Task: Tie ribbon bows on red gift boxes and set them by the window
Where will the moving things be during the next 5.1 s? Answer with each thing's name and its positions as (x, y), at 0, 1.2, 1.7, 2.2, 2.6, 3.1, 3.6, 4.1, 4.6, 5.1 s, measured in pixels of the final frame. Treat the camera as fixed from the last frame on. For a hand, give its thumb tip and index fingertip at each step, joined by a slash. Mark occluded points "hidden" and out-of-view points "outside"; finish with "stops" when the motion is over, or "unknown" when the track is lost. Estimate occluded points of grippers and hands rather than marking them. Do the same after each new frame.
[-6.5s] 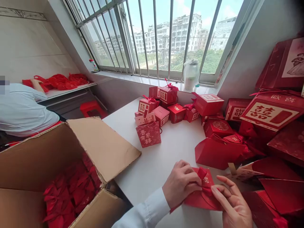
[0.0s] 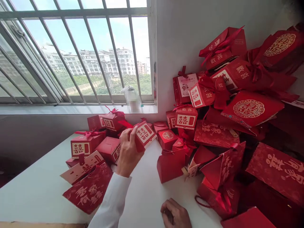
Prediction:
red double-happiness gift box with ribbon: (144, 136) (156, 214) (164, 223) (165, 221) (165, 221) (164, 222) (166, 223) (165, 222) (161, 221) (163, 220)
left hand: (142, 146)/(138, 127) (142, 201)/(152, 193) (163, 207)/(166, 202) (162, 217)/(167, 208) (156, 211)/(154, 207) (159, 205)/(160, 203) (162, 213)/(165, 214) (164, 214)/(161, 212) (135, 198)/(133, 203) (151, 203)/(154, 199)

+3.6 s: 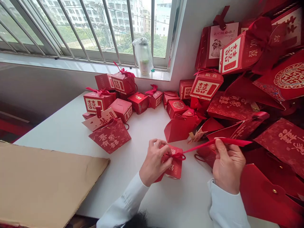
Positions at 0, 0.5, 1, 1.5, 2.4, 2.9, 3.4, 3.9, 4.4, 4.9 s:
left hand: (169, 157)/(172, 158) (171, 157)/(169, 156) (149, 143)/(147, 147) (161, 150)/(163, 147) (168, 150)/(164, 155) (170, 151)/(168, 156) (164, 149)/(165, 156) (165, 148)/(164, 157) (164, 150)/(160, 158) (165, 160)/(157, 168)
right hand: (210, 142)/(210, 143) (207, 149)/(210, 145) (190, 154)/(185, 155) (181, 163)/(180, 160) (178, 159)/(178, 164) (174, 165)/(173, 158) (182, 157)/(179, 149) (180, 159)/(177, 154) stops

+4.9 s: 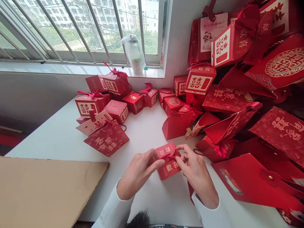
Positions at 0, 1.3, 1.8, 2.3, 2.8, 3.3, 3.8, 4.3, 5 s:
red double-happiness gift box with ribbon: (168, 161) (166, 164) (166, 164) (169, 165) (168, 165) (169, 165) (170, 166) stops
left hand: (164, 158)/(156, 167) (156, 160)/(153, 173) (159, 167)/(153, 175) (174, 172)/(173, 173) (177, 161)/(176, 162) (175, 162)/(175, 162) (173, 164)/(173, 165) (172, 165)/(168, 154) (173, 164)/(174, 165)
right hand: (178, 158)/(175, 153) (180, 161)/(175, 153) (179, 162)/(175, 154) (180, 161)/(175, 154) (180, 160)/(175, 154) (179, 159)/(175, 154) (178, 158)/(175, 153) (184, 160)/(182, 152) (189, 157)/(188, 161)

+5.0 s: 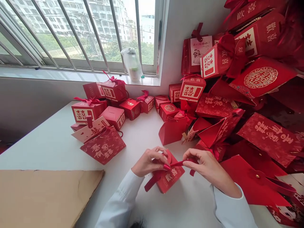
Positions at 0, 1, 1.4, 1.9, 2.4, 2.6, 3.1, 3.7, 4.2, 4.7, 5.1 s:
left hand: (171, 169)/(172, 170) (172, 169)/(168, 160) (166, 166)/(172, 164) (166, 163)/(168, 165) (169, 162)/(167, 163) (169, 162)/(168, 162) (161, 161)/(166, 155) (163, 161)/(163, 150) (165, 159)/(162, 146) (165, 163)/(163, 145) (164, 164)/(162, 144)
right hand: (186, 162)/(185, 166) (168, 152)/(167, 157) (177, 172)/(168, 174) (186, 194)/(180, 187) (174, 165)/(171, 167) (173, 162)/(170, 165) (173, 160)/(169, 163) (172, 161)/(169, 164) (170, 160)/(168, 164) stops

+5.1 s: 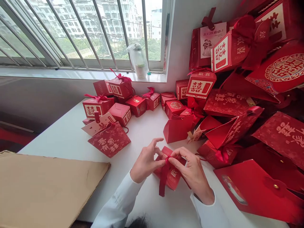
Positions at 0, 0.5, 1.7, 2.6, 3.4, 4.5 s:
left hand: (166, 161)/(165, 141) (164, 159)/(162, 144) (164, 155)/(163, 159) (162, 154)/(162, 153) (162, 152)/(163, 152) (155, 172)/(163, 172)
right hand: (171, 157)/(172, 161) (178, 160)/(179, 165) (179, 158)/(182, 167) (183, 154)/(185, 167) (178, 158)/(182, 165) (179, 156)/(182, 167)

